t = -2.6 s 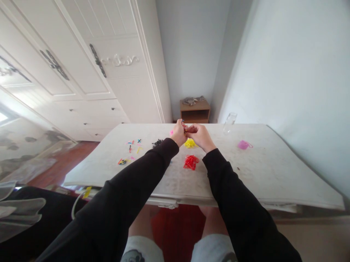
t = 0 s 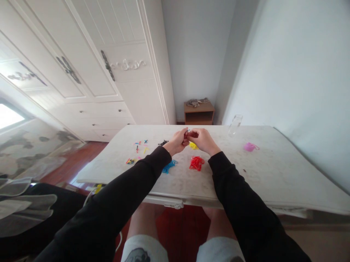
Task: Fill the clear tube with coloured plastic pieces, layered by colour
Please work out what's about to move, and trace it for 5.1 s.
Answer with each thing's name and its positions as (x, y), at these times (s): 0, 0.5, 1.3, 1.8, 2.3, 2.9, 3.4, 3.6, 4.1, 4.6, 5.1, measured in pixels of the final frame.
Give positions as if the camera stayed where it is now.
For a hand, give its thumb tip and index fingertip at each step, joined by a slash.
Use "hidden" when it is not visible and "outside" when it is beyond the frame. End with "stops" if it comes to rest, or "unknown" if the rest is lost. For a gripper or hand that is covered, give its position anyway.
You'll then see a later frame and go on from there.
handful of mixed-colour plastic pieces: (186, 135) (175, 143) (180, 147) hidden hidden (162, 139) hidden hidden hidden hidden hidden
left hand: (188, 128)/(185, 134) (179, 136)/(174, 140) (183, 143)/(181, 147) (176, 155)/(165, 159) (171, 149)/(162, 157) (167, 135)/(170, 134) (163, 140)/(168, 140) (164, 138)/(168, 139) (162, 142)/(164, 140) (167, 138)/(164, 140) (174, 147)/(171, 152)
right hand: (187, 138)/(187, 139) (199, 161)/(198, 160) (185, 146)/(186, 147) (179, 153)/(181, 150) (180, 147)/(184, 150) (185, 136)/(190, 142) (184, 136)/(188, 144) (183, 137)/(188, 144) (182, 137)/(188, 145) (183, 137)/(188, 144) (173, 146)/(171, 148)

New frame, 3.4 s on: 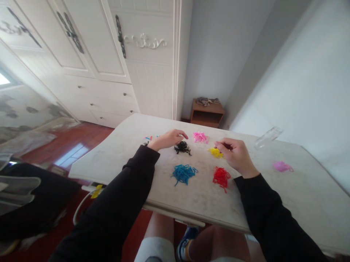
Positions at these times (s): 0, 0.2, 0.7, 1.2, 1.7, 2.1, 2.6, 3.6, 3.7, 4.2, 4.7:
handful of mixed-colour plastic pieces: hidden hidden hidden hidden hidden hidden (185, 144) (191, 148) (192, 150) (195, 158) (185, 146)
left hand: (182, 140)/(188, 141) (185, 139)/(188, 140) (182, 144)/(185, 141) (189, 139)/(185, 141) (205, 155)/(196, 159) (200, 145)/(197, 152) (193, 141)/(197, 147) (191, 151)/(199, 146) (193, 154)/(202, 148) (197, 161)/(208, 153) (192, 143)/(197, 137)
right hand: (215, 143)/(218, 152) (215, 143)/(218, 153) (214, 144)/(218, 154) (214, 144)/(218, 153) (202, 152)/(199, 155) (221, 145)/(220, 147) (221, 147)/(221, 149) (210, 149)/(210, 152) (205, 151)/(204, 152) (198, 157)/(197, 161) (226, 148)/(224, 150)

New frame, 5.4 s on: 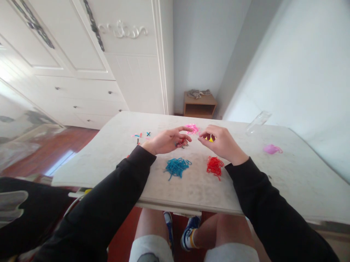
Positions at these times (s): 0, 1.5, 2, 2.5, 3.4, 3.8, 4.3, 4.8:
handful of mixed-colour plastic pieces: (180, 142) (188, 138) (192, 136) (192, 138) hidden hidden hidden hidden
left hand: (182, 139)/(192, 132) (192, 137)/(188, 141) (193, 135)/(186, 141) (194, 136)/(189, 143) (178, 137)/(178, 140) (179, 127)/(178, 128) (193, 124)/(192, 125) (192, 125)/(191, 126)
right hand: (200, 138)/(201, 141) (197, 140)/(196, 145) (196, 140)/(195, 142) (195, 142)/(193, 145) (198, 140)/(196, 142) (204, 136)/(203, 140) (220, 127)/(219, 132) (218, 128)/(219, 133)

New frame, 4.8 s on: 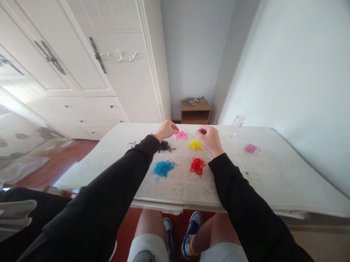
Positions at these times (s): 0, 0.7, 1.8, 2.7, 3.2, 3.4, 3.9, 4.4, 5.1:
left hand: (179, 131)/(178, 132) (198, 158)/(200, 157) (166, 168)/(180, 159) (164, 165)/(165, 165) (158, 166)/(159, 169) (155, 165)/(156, 168) (153, 163)/(156, 168) (185, 164)/(186, 166) (141, 151)/(141, 152)

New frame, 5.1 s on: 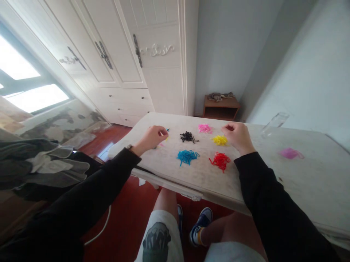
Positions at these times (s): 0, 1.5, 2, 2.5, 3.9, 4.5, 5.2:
small bunch of mixed-colour plastic pieces: hidden (205, 129) (199, 129) hidden hidden (193, 132) (198, 134)
left hand: (168, 138)/(168, 139) (212, 129)/(210, 131) (206, 132)/(204, 132) (190, 134)/(192, 133) (191, 132)/(191, 133) (197, 134)/(195, 136) (203, 135)/(200, 136)
right hand: (223, 129)/(223, 133) (211, 129)/(211, 131) (223, 134)/(222, 135) (223, 132)/(223, 136) (221, 133)/(222, 137) (209, 134)/(210, 138) (204, 138)/(205, 142)

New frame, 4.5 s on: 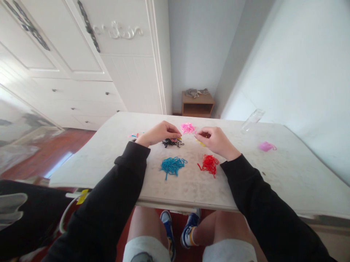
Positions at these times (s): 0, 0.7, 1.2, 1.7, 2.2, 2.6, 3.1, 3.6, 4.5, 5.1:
small bunch of mixed-colour plastic pieces: (178, 137) (185, 139) (183, 141) (182, 136) (182, 131) (183, 136) (181, 133) (182, 137) (181, 145) hidden
left hand: (182, 137)/(180, 139) (189, 138)/(186, 139) (189, 143)/(188, 141) (170, 136)/(173, 137) (186, 133)/(186, 130) (194, 138)/(192, 135) (185, 128)/(186, 132) (186, 138)/(187, 133) (188, 158)/(193, 149) (215, 163)/(220, 163)
right hand: (196, 136)/(197, 140) (191, 142)/(192, 146) (191, 139)/(193, 144) (192, 138)/(192, 141) (189, 139)/(190, 140) (190, 138)/(187, 139) (210, 135)/(209, 137) (210, 133)/(209, 135) stops

